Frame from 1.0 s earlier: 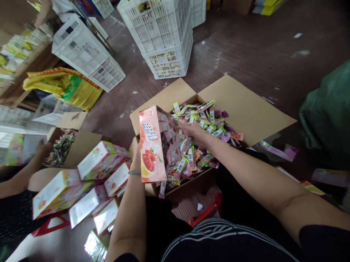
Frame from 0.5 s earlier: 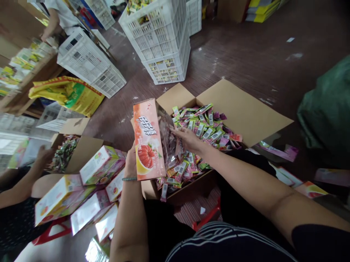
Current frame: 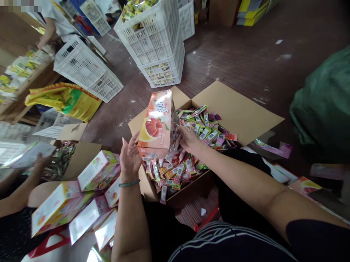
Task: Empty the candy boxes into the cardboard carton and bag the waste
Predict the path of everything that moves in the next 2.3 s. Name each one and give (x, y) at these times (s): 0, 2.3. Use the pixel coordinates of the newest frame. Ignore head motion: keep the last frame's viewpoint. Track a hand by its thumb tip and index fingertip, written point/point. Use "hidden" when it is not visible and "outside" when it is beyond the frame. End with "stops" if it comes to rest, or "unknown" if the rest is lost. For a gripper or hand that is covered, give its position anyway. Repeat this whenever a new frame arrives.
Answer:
pink grapefruit candy box: (159, 124) (139, 147)
left hand: (126, 137)/(142, 133) (120, 173)/(117, 158)

